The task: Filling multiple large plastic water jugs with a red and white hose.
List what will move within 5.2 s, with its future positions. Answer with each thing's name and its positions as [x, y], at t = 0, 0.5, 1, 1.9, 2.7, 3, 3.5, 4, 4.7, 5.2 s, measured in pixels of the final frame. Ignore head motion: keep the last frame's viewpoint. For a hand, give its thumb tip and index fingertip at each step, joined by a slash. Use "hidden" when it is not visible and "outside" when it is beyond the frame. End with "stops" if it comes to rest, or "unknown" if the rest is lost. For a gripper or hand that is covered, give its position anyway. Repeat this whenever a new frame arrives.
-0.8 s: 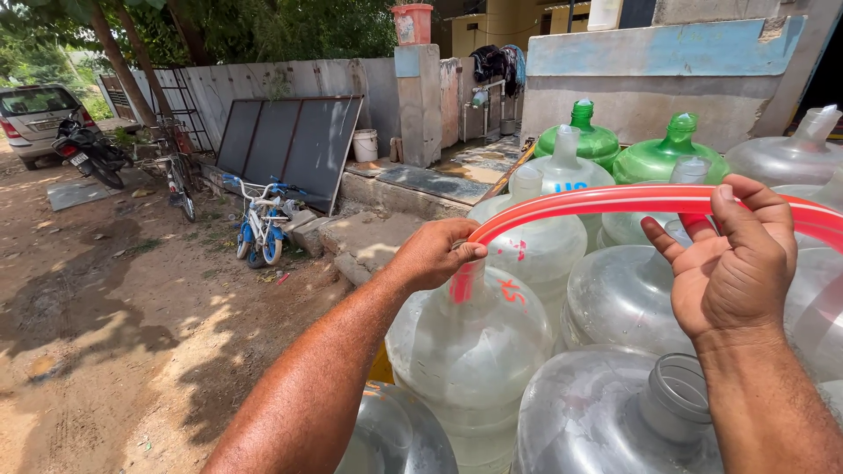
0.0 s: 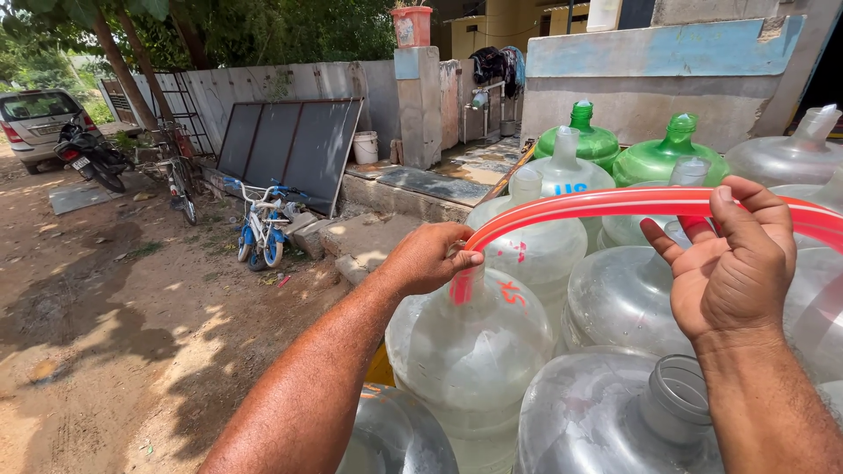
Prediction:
left hand: [483, 258]/[477, 244] [483, 249]/[480, 226] [483, 244]/[483, 236] [491, 244]/[488, 235] [495, 236]/[489, 215] [495, 236]/[491, 229] [501, 250]/[490, 227] [504, 259]/[492, 226] stops
right hand: [721, 193]/[733, 181] [725, 194]/[742, 181] [721, 193]/[738, 181] [721, 194]/[736, 181] [722, 194]/[738, 180] [719, 194]/[733, 182] [720, 196]/[732, 183] [737, 190]/[751, 181] [730, 191]/[744, 181] [730, 192]/[744, 182]

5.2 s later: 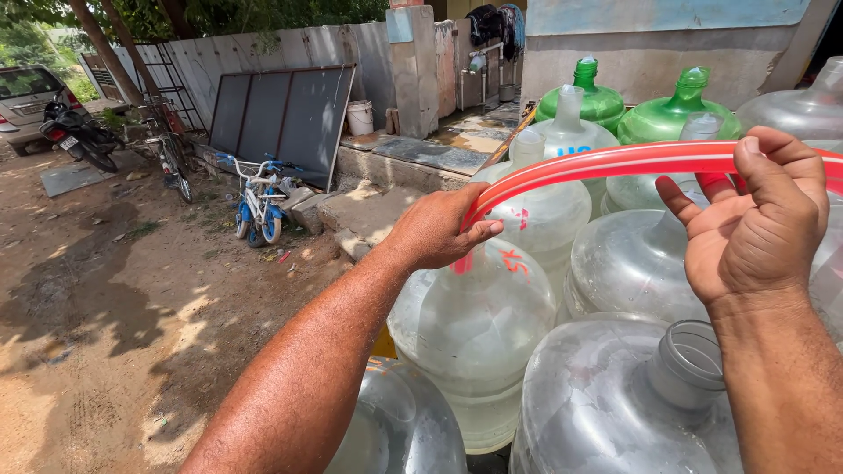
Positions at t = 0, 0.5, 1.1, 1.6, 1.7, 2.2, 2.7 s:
right hand: [746, 143]/[761, 132] [745, 141]/[758, 131] [742, 145]/[758, 129] [741, 146]/[759, 130] [738, 146]/[757, 130] [746, 142]/[758, 130] [761, 134]/[764, 133]

